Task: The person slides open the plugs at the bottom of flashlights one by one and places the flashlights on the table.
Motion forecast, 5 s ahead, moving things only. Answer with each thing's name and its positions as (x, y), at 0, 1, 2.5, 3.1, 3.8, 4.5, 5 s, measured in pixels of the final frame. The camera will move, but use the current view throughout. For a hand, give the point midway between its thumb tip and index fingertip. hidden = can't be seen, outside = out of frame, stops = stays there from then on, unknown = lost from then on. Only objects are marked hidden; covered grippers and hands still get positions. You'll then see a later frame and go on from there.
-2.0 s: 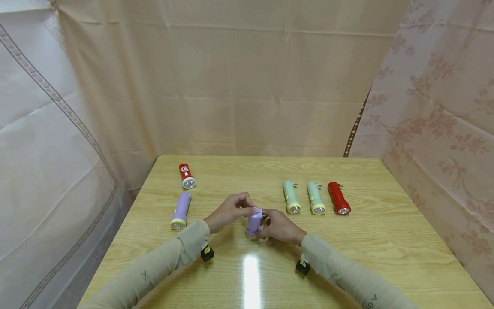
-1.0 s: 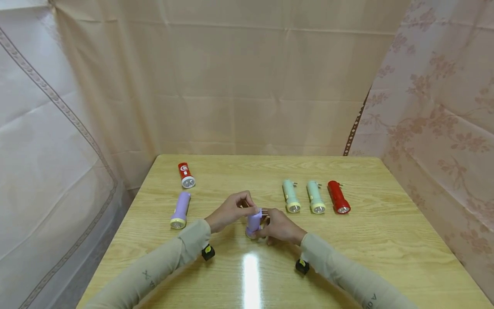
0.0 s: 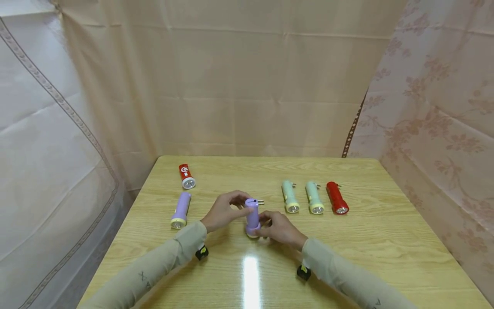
purple flashlight with yellow rim: (252, 218) (250, 218) (259, 199) (263, 196) stops
left hand: (253, 205) (250, 198) (258, 183) (262, 181) (265, 182) (264, 185) (257, 186)
right hand: (254, 226) (252, 229) (262, 211) (265, 207) (267, 202) stops

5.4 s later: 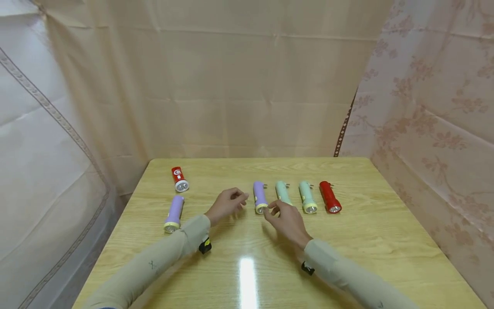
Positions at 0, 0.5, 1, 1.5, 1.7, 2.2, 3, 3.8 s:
left hand: (248, 197) (249, 211) (237, 198) (199, 173) (186, 170) (170, 169) (168, 173) (176, 176)
right hand: (266, 210) (262, 225) (256, 221) (235, 212) (227, 208) (211, 198) (189, 192) (185, 186)

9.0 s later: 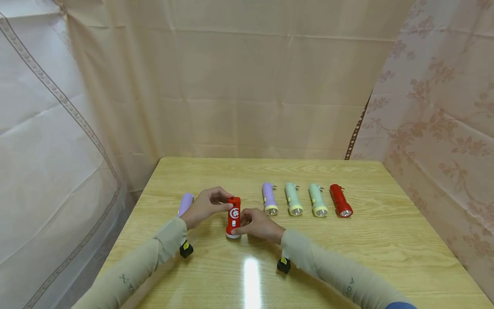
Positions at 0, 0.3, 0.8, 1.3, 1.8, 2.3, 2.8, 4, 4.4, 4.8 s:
left hand: (234, 202) (233, 204) (232, 210) (233, 213) (234, 210) (234, 210) (235, 210) (235, 212) (234, 213) (235, 206)

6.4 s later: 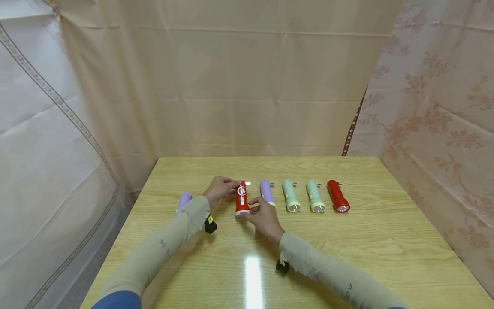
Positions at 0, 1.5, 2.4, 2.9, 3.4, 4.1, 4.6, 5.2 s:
left hand: (241, 183) (242, 184) (240, 186) (234, 186) (232, 197) (224, 196) (200, 186) (174, 185)
right hand: (245, 209) (243, 203) (244, 203) (245, 204) (246, 210) (238, 216) (225, 219) (208, 221)

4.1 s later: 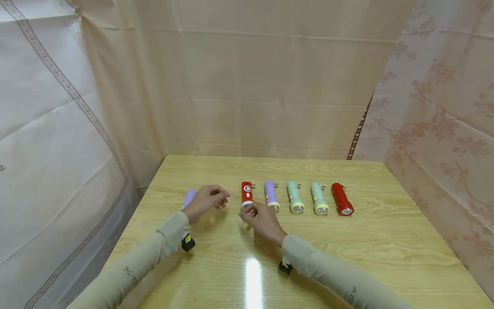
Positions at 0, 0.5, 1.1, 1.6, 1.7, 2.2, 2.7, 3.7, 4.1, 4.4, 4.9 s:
purple flashlight with yellow rim: (189, 199) (189, 199) (189, 199) (189, 199) (189, 199) (188, 203) (187, 203) (201, 204) (217, 208) (225, 214) (228, 218)
left hand: (229, 194) (206, 184) (181, 181) (183, 188) (184, 188) (188, 191) (190, 192) (202, 191) (217, 193) (227, 198) (231, 205)
right hand: (243, 214) (230, 216) (213, 218) (197, 218) (196, 217) (189, 218) (187, 218) (202, 218) (221, 223) (229, 228) (232, 232)

